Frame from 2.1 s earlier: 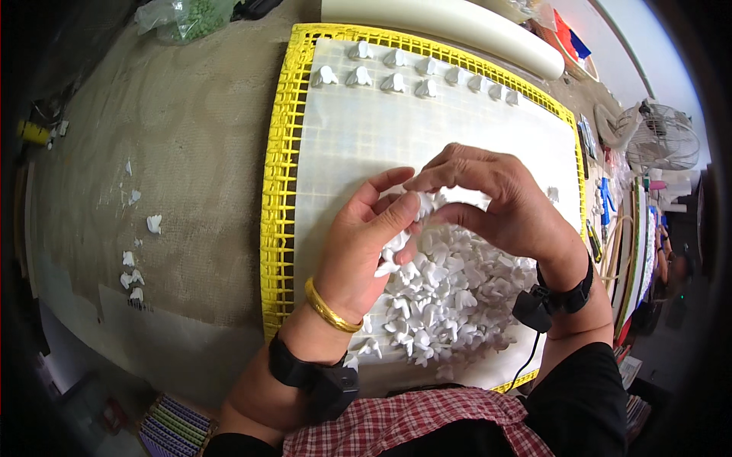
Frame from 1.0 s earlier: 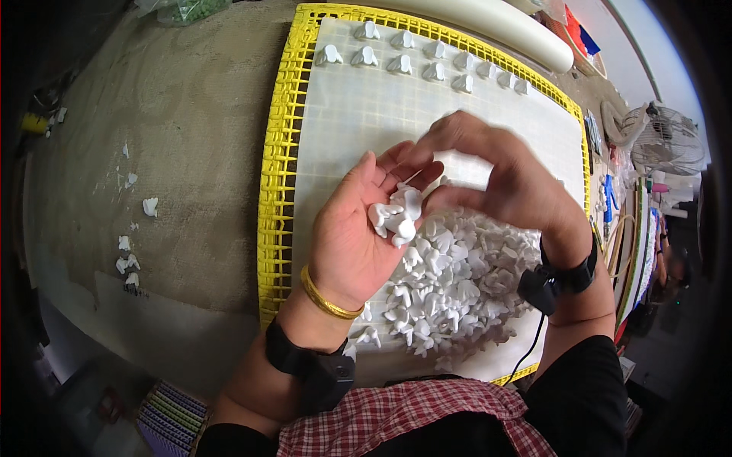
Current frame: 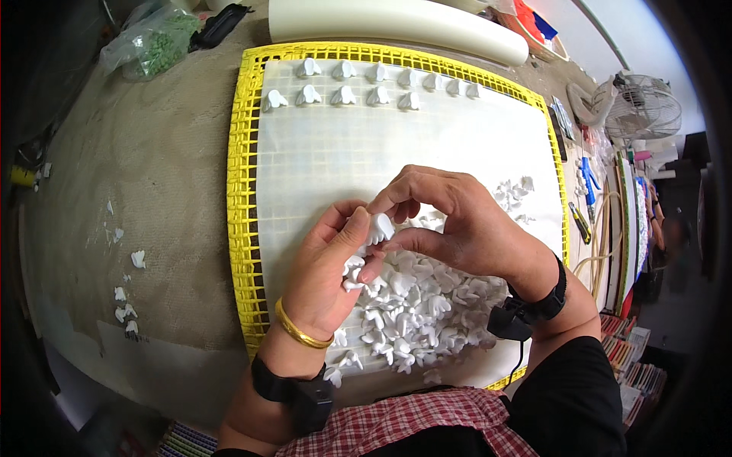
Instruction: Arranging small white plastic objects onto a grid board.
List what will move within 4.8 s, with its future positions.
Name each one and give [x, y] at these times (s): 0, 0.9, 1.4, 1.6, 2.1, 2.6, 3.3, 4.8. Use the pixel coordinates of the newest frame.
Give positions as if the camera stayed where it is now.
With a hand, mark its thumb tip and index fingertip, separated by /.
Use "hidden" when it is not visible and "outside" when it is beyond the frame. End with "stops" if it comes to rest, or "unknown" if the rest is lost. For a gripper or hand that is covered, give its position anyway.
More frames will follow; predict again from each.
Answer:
small white plastic flower piece: [380, 227] [440, 106] stops
small white plastic flower piece: [355, 266] [387, 222] [393, 233] [401, 209] [460, 109] stops
small white plastic flower piece: hidden hidden hidden [352, 259] [359, 224] [371, 217] [382, 223] [483, 115]
left hand: [356, 212]/[371, 207] [367, 215]/[384, 206] [380, 228]/[372, 196] [360, 219]/[369, 198] [358, 227]/[368, 199] [374, 227]/[383, 198] [374, 232]/[371, 216] [389, 272]/[429, 261]
right hand: [393, 242]/[383, 207] [446, 115]/[451, 90] [404, 263]/[389, 225] [411, 224]/[406, 194] [462, 119]/[467, 101] [461, 120]/[465, 103] [391, 257]/[381, 213] [474, 205]/[475, 188]

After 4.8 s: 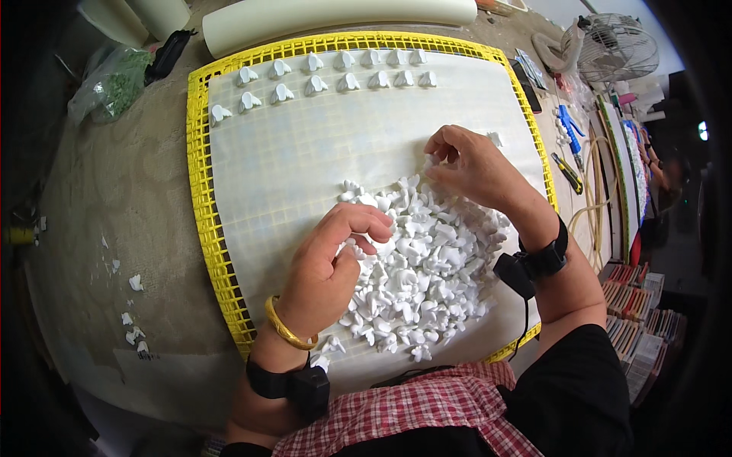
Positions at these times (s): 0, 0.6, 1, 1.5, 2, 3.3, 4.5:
small white plastic flower piece: [431, 163] [458, 102] [460, 95] [454, 66] [437, 59] stops
small white plastic flower piece: hidden [443, 157] [443, 157] [443, 157] [443, 157] [456, 107] [449, 80]
left hand: [348, 253]/[382, 236] [346, 250]/[379, 231] [341, 252]/[372, 228] [343, 252]/[370, 227] [343, 252]/[370, 228] [341, 249]/[366, 223] [343, 248]/[362, 220]
right hand: [435, 172]/[433, 154] [449, 109]/[462, 109] [462, 103]/[466, 90] [454, 76]/[456, 64] [442, 64]/[440, 53] [459, 115]/[464, 102] [424, 167]/[418, 153]

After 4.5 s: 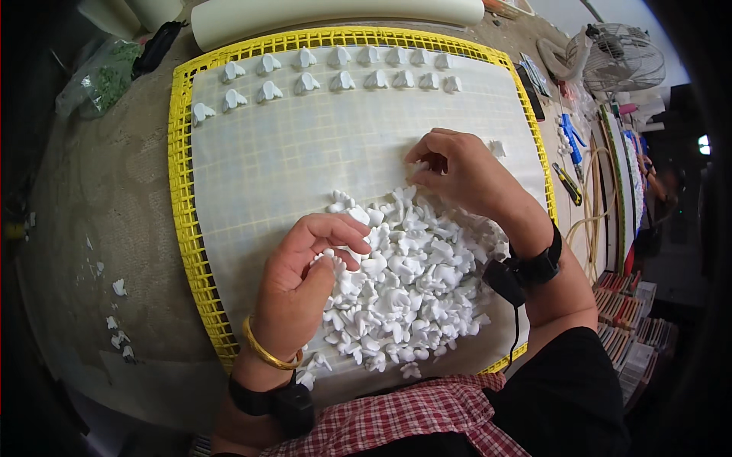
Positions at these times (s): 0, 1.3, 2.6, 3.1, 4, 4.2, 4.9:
small white plastic flower piece: [415, 169] [437, 128] [461, 65] stops
small white plastic flower piece: [496, 149] [496, 149] [496, 149] [496, 149] [472, 88] stops
small white plastic flower piece: hidden hidden hidden hidden [318, 257] [321, 253] [325, 242]
left hand: [331, 265]/[352, 237] [325, 264]/[351, 238] [325, 265]/[344, 241] [318, 262]/[341, 237] [322, 261]/[335, 233] [322, 262]/[320, 220] [318, 243]/[322, 222]
right hand: [421, 176]/[415, 160] [448, 139]/[434, 118] [461, 71]/[462, 57] [504, 156]/[495, 136] [471, 93]/[469, 80] [480, 95]/[480, 79] [487, 161]/[491, 145]

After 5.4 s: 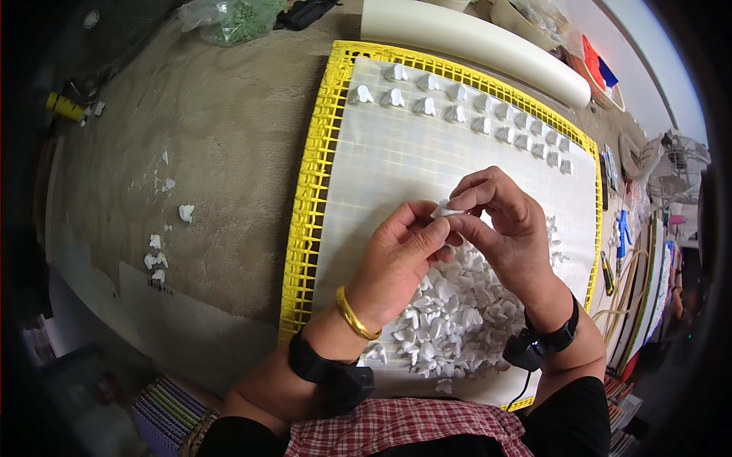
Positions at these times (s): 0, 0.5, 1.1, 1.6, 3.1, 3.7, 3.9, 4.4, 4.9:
small white plastic flower piece: [446, 210] [425, 202] [358, 118] stops
small white plastic flower piece: [430, 241] [419, 234] [380, 184] [396, 176] [390, 126] stops
small white plastic flower piece: hidden hidden hidden hidden hidden [454, 221] [456, 224] [427, 191] [433, 181]
left hand: [441, 222]/[447, 211] [411, 201]/[425, 203] [376, 190]/[378, 174] [390, 190]/[384, 169] [485, 343]/[507, 290] [464, 363]/[500, 310] [469, 333]/[492, 306] [478, 325]/[477, 324] [476, 322]/[481, 316]
right hand: [451, 223]/[457, 209] [434, 223]/[421, 188] [369, 128]/[372, 110] [370, 131]/[371, 107] [409, 134]/[412, 116] [466, 224]/[460, 207] [462, 219]/[461, 215] [438, 196]/[432, 183] [442, 191]/[442, 172]

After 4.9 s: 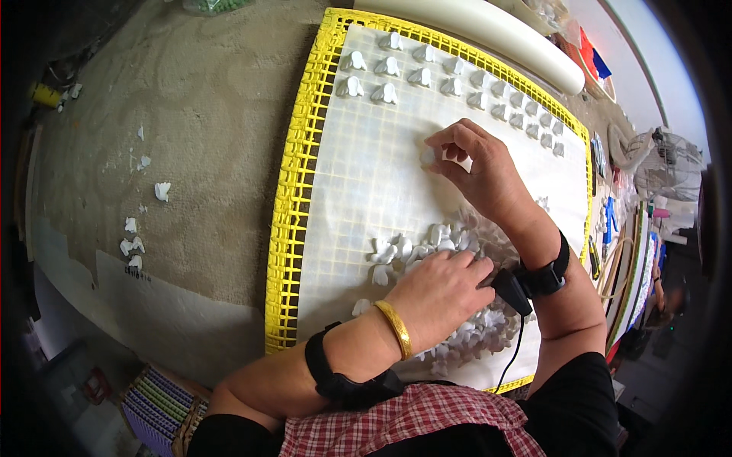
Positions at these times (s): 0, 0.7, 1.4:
small white plastic flower piece: [428, 154] [417, 105] [418, 102]
right hand: [437, 166]/[437, 145] [418, 115]/[426, 97] [471, 181]/[480, 180]

